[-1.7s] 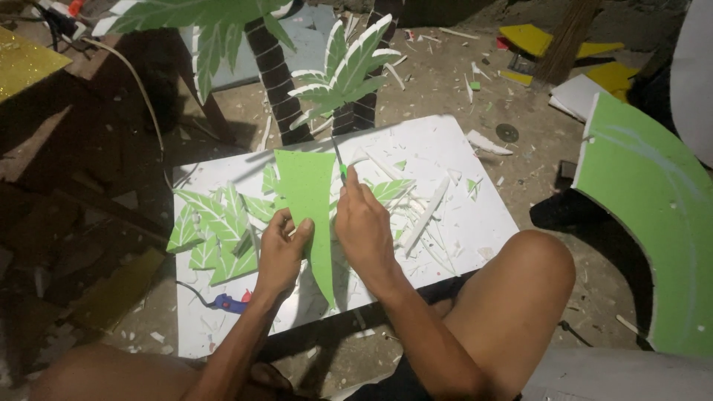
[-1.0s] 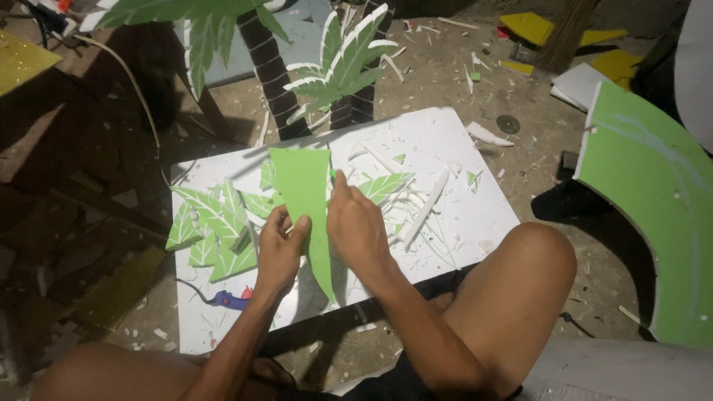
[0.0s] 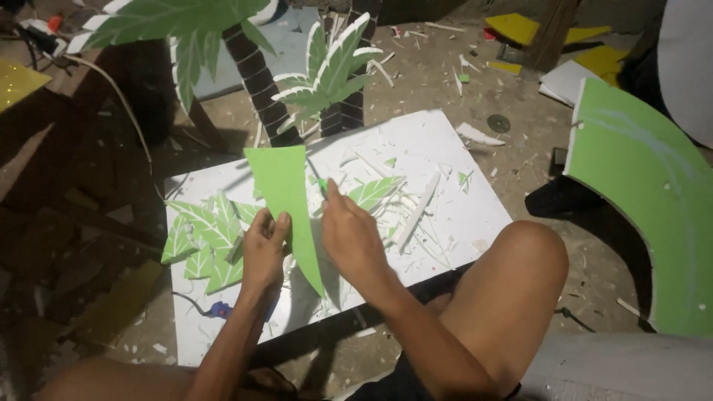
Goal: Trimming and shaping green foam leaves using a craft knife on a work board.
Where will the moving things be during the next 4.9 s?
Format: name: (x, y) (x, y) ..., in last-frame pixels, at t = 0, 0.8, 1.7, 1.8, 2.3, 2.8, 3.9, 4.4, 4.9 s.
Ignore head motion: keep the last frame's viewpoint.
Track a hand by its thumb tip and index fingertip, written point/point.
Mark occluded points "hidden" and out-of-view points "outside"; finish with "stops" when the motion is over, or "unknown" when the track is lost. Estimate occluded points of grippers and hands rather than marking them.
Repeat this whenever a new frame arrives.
plain green tapered foam piece: (285, 197) (319, 201) (280, 205) (282, 215) (276, 244) (293, 243) (286, 237) stops
green-handled craft knife: (323, 184) (367, 186) (344, 226) (344, 235) (327, 183) (294, 175) (290, 190) (290, 189) (296, 188)
left hand: (290, 211)/(290, 209) (285, 204)/(278, 185) (234, 207)/(219, 205) (243, 193)/(250, 185) (245, 211)/(238, 196) (282, 221)/(275, 200) (279, 215)/(268, 196) stops
right hand: (329, 205)/(330, 182) (340, 198)/(351, 198) (322, 218)/(338, 230) (321, 232)/(334, 241) (331, 202)/(330, 178) (306, 197)/(300, 172) (301, 219)/(297, 188) (299, 220)/(294, 191) (303, 212)/(299, 180)

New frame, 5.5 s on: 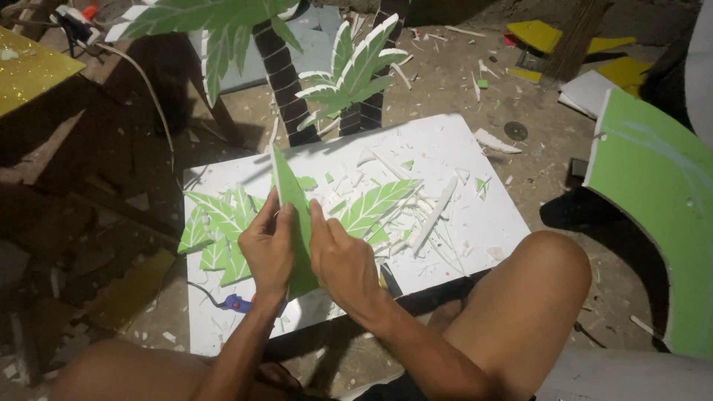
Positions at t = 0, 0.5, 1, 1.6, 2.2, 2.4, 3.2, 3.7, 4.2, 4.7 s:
plain green tapered foam piece: (299, 234) (299, 229) (289, 225) (279, 222) (270, 219) (226, 209) (303, 253) (306, 252) (331, 237) (225, 162)
green-handled craft knife: (310, 205) hidden hidden hidden hidden (324, 259) (358, 193) (352, 194) (369, 196) (346, 206)
left hand: (289, 207)/(278, 187) (289, 206)/(276, 185) (269, 202)/(253, 180) (255, 194)/(238, 174) (240, 192)/(225, 174) (182, 181)/(161, 171) (302, 215)/(297, 198) (311, 219)/(305, 205) (321, 239)/(331, 226) (295, 204)/(288, 196)
right hand: (320, 230)/(313, 199) (321, 241)/(313, 210) (318, 257)/(316, 223) (321, 268)/(319, 232) (322, 277)/(319, 234) (343, 290)/(335, 255) (363, 210)/(361, 190) (359, 211)/(354, 193) (354, 205)/(362, 210) (342, 213)/(337, 219)

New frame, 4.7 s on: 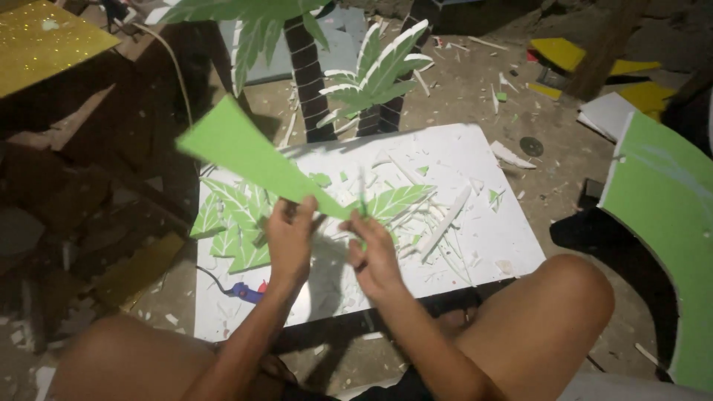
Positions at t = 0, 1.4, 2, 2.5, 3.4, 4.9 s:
plain green tapered foam piece: (247, 154) (274, 136) (244, 125) (193, 114) (239, 153) (177, 137)
green-handled craft knife: (362, 205) (317, 203) (317, 228) (317, 248) (353, 210) (338, 252)
left hand: (313, 199)/(306, 191) (302, 201)/(290, 183) (282, 188)/(267, 174) (246, 175)/(235, 164) (298, 199)/(286, 193) (245, 182)/(232, 177)
right hand: (358, 212)/(353, 217) (326, 229)/(322, 200) (320, 250)/(316, 222) (331, 273)/(326, 251) (339, 223)/(344, 219) (351, 254)/(334, 230)

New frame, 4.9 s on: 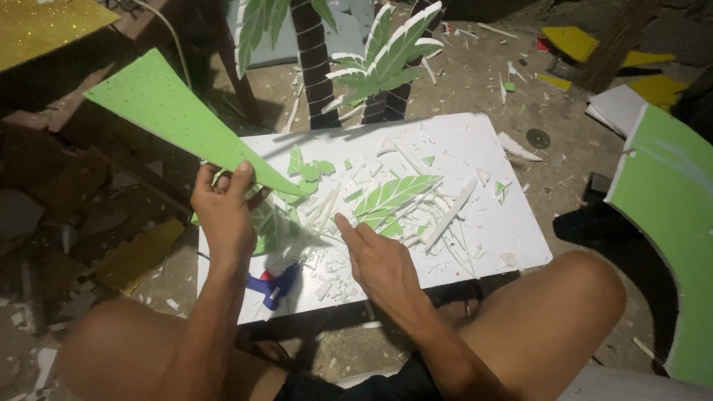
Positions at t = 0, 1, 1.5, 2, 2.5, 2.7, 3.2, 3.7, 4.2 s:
plain green tapered foam piece: (176, 117) (330, 236) (307, 233) (324, 201) (314, 198) (313, 194) (312, 194) (314, 197) (302, 235)
green-handled craft knife: (340, 239) (389, 176) (352, 188) (348, 185) (342, 194) (357, 199) (351, 198) (346, 196) (340, 194)
left hand: (246, 165)/(233, 160) (352, 224)/(337, 182) (316, 199)/(313, 181) (322, 203)/(321, 184) (315, 197)/(310, 182) (310, 197)/(306, 183) (309, 200)/(305, 184) (315, 205)/(309, 190) (310, 197)/(306, 177)
right hand: (353, 242)/(337, 217) (366, 191)/(382, 175) (357, 203)/(353, 179) (355, 201)/(352, 183) (353, 212)/(348, 195) (369, 218)/(365, 202) (351, 220)/(341, 189) (357, 215)/(348, 179) (350, 214)/(344, 193)

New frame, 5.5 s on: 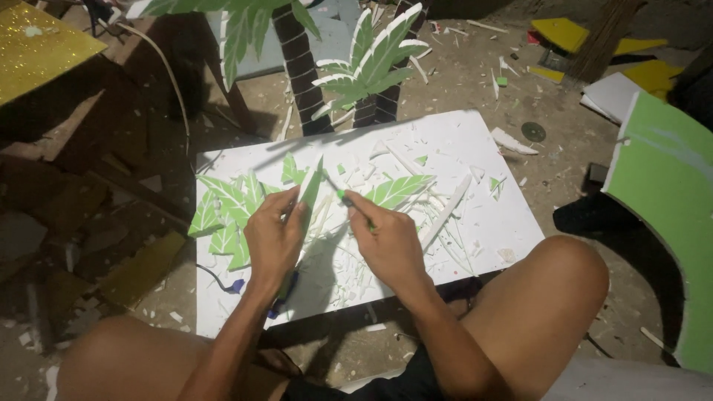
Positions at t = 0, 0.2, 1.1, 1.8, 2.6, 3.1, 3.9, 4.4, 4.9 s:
plain green tapered foam piece: (304, 209) (307, 208) (298, 243) (324, 261) (304, 202) (308, 202) (301, 200) (306, 198) (324, 235)
green-handled craft knife: (342, 196) (347, 187) (338, 197) (371, 181) (331, 205) (325, 203) hidden hidden (352, 205)
left hand: (300, 205)/(300, 189) (302, 206)/(301, 189) (300, 204)/(293, 191) (332, 222)/(327, 208) (299, 207)/(296, 193) (307, 208)/(307, 195) (298, 209)/(292, 196) (303, 211)/(298, 199) (327, 213)/(318, 199)
right hand: (353, 212)/(346, 196) (357, 206)/(352, 185) (348, 216)/(344, 191) (353, 188)/(353, 184) (337, 221)/(335, 201) (333, 219)/(329, 201) (330, 238)/(321, 208) (342, 236)/(338, 199) (335, 211)/(356, 189)

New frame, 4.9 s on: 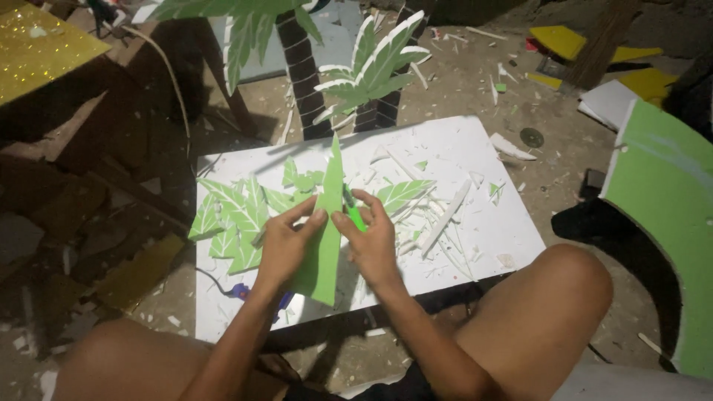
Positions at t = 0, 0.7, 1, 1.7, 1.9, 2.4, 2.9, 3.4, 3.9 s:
plain green tapered foam piece: (323, 236) (312, 195) (311, 199) (299, 195) (307, 195) (310, 192) (297, 191) (344, 200) (311, 181)
green-handled craft knife: (351, 206) (331, 200) (331, 204) (337, 214) (337, 211) (339, 204) (340, 197) (375, 188) (323, 205)
left hand: (326, 214)/(317, 200) (300, 207)/(297, 194) (304, 212)/(305, 199) (291, 207)/(288, 196) (300, 213)/(296, 199) (300, 216)/(302, 206) (289, 201)/(284, 191) (331, 223)/(323, 206) (296, 205)/(291, 192)
right hand: (334, 212)/(354, 191) (338, 219)/(336, 198) (341, 219)/(336, 204) (350, 233)/(344, 214) (336, 238)/(328, 203) (333, 242)/(324, 211) (346, 219)/(345, 189) (360, 193)/(375, 183) (331, 225)/(325, 202)

